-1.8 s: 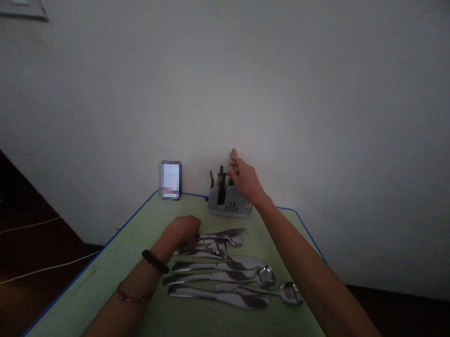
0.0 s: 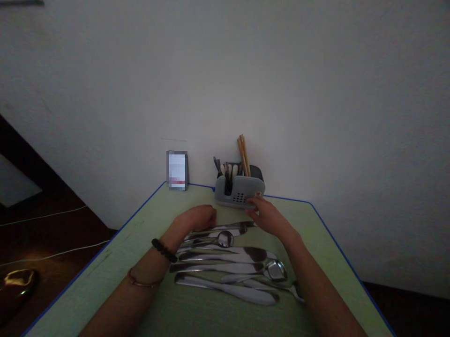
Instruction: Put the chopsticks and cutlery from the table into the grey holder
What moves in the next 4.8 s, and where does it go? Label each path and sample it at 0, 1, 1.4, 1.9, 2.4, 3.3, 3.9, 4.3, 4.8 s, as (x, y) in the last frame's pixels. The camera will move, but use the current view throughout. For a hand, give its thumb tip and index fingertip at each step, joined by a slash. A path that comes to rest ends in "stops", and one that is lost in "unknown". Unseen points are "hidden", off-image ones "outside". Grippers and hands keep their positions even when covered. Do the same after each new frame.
round steel spoon: (259, 274) (254, 270) (260, 240) (256, 222) (254, 231) (275, 222) (272, 230) (263, 223) (260, 219)
left hand: (211, 222)/(211, 225) (221, 242)/(220, 242) (247, 235)/(244, 231) (240, 213)/(238, 221) (240, 213)/(238, 215) (249, 235)/(244, 235) (249, 237)/(248, 226) (242, 220)/(239, 226) (239, 219)/(239, 219)
right hand: (248, 209)/(244, 202) (277, 274)/(274, 268) (271, 224)/(275, 231) (270, 224)/(268, 225) (263, 235)/(264, 242) (267, 229)/(267, 228) (277, 222)/(268, 228) (276, 219)/(268, 222) (280, 212)/(272, 217)

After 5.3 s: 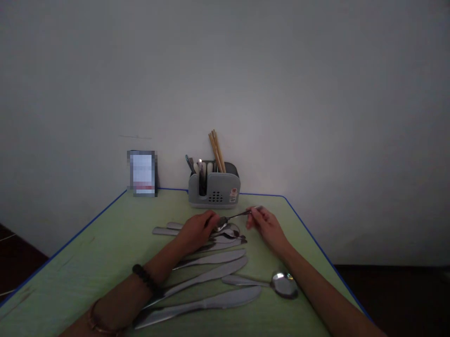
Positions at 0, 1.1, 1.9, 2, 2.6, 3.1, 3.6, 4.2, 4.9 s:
round steel spoon: (238, 214) (207, 173) (208, 173) (208, 173) hidden hidden hidden hidden hidden
round steel spoon: (264, 283) (264, 283) (264, 283) (264, 283) (259, 265) (259, 251) (262, 231) (259, 242) (257, 238)
round steel spoon: (224, 231) (224, 231) (224, 231) (224, 231) (224, 231) (212, 227) (214, 222) (222, 232) (221, 231)
steel table knife: (200, 305) (200, 305) (200, 305) (194, 308) (203, 317) (219, 314) (239, 266) (244, 258) (247, 259)
steel table knife: (202, 278) (202, 278) (202, 278) (202, 278) (201, 276) (213, 264) (215, 256) (211, 260) (212, 265)
steel table knife: (207, 261) (207, 261) (207, 261) (207, 261) (216, 256) (220, 253) (214, 243) (216, 248) (221, 256)
steel table knife: (176, 232) (176, 232) (176, 232) (176, 232) (181, 231) (180, 224) (188, 222) (191, 224) (185, 223)
steel table knife: (181, 226) (181, 226) (181, 226) (181, 226) (197, 227) (195, 222) (199, 216) stops
left hand: (217, 216)/(216, 223) (201, 209)/(189, 184) (213, 222)/(216, 223) (217, 228)/(217, 224) (215, 301)/(222, 230) (215, 246)/(213, 226) (214, 247)/(214, 222) (209, 242)/(219, 230) (214, 252)/(220, 230)
right hand: (253, 207)/(249, 210) (216, 173)/(213, 162) (248, 320)/(245, 290) (240, 286)/(244, 278) (252, 264)/(254, 261) (238, 269)/(238, 238) (249, 232)/(246, 225) (247, 243)/(237, 236) (249, 241)/(239, 233)

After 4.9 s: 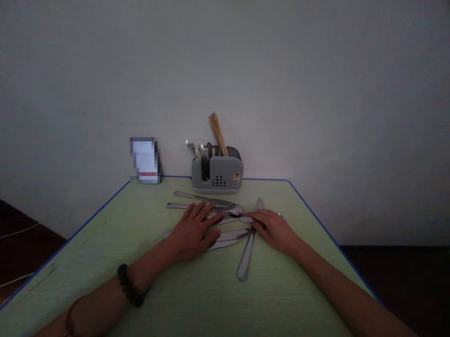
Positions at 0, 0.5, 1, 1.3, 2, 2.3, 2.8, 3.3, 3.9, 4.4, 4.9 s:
round steel spoon: (261, 218) (262, 219) (252, 220) (250, 220) (240, 212) (237, 208) (234, 145) (204, 154) (205, 158) hidden hidden
left hand: (219, 232)/(225, 212) (215, 225)/(223, 214) (218, 224)/(222, 203) (222, 229)/(224, 213) (213, 215)/(211, 228) (212, 213)/(212, 222) (211, 216)/(218, 214) (208, 217)/(216, 215) (208, 217)/(216, 217) (212, 218)/(215, 215) (216, 219)/(216, 210)
right hand: (253, 221)/(243, 215) (257, 217)/(244, 209) (251, 220)/(240, 225) (257, 216)/(245, 216) (259, 204)/(249, 207) (261, 203)/(251, 205) (258, 133)/(245, 139) (202, 142)/(204, 144) (224, 180)/(218, 175) (238, 221)/(231, 208) (241, 210)/(238, 215)

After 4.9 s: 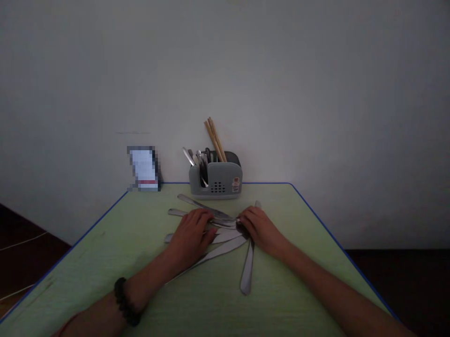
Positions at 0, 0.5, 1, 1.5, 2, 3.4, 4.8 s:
round steel spoon: (226, 224) (240, 207) (239, 208) (240, 206) (239, 207) (260, 205) (235, 213)
steel table knife: (208, 256) (206, 259) (208, 266) stops
steel table knife: (188, 214) (188, 214) (188, 214) (206, 219) stops
left hand: (214, 227)/(215, 218) (214, 231)/(220, 216) (217, 238)/(218, 215) (214, 232)/(218, 220) (213, 233)/(218, 216) (213, 230)/(220, 212) (209, 225)/(208, 234)
right hand: (241, 217)/(237, 222) (254, 204)/(248, 199) (252, 203)/(245, 208) (258, 199)/(249, 206) (256, 200)/(246, 206) (255, 209)/(253, 212) (261, 198)/(251, 201)

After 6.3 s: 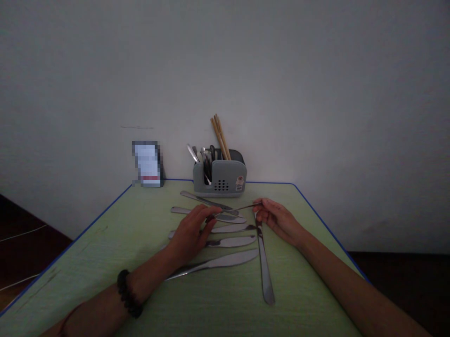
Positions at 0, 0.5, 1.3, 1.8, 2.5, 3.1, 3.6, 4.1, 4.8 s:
round steel spoon: (240, 209) (230, 164) (204, 161) (203, 161) hidden hidden hidden hidden hidden
steel table knife: (262, 253) (262, 253) (262, 253) (262, 253) (262, 253) (262, 253) (260, 248) (262, 243) (221, 187)
left hand: (213, 220)/(220, 212) (212, 217)/(215, 201) (215, 224)/(219, 213) (215, 225)/(218, 213) (217, 228)/(218, 211) (217, 229)/(219, 212) (218, 228)/(218, 210) (218, 228)/(219, 209) (214, 219)/(216, 201)
right hand: (262, 200)/(255, 203) (266, 153)/(255, 158) (205, 150)/(205, 150) (219, 174)/(213, 170) (242, 222)/(234, 215) (241, 221)/(234, 217) (258, 245)/(248, 239) (254, 248)/(257, 246) (218, 163)/(214, 179)

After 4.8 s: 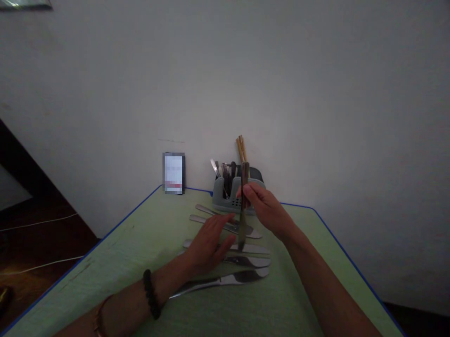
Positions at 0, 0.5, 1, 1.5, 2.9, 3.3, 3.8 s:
steel table knife: (243, 206) (240, 201) (266, 171) (223, 164) (218, 167) stops
steel table knife: (226, 227) (226, 227) (226, 227) (226, 227) (223, 227) (223, 231) (218, 231)
left hand: (232, 236)/(235, 218) (229, 230)/(231, 232) (230, 228)/(231, 233) (229, 233)/(231, 236) (208, 229)/(214, 220) (205, 220)/(209, 210) (200, 221)/(206, 216)
right hand: (244, 183)/(238, 197) (245, 184)/(239, 190) (275, 152)/(271, 156) (216, 150)/(216, 155) (243, 241)/(237, 228) (247, 237)/(243, 239) (232, 232)/(232, 227)

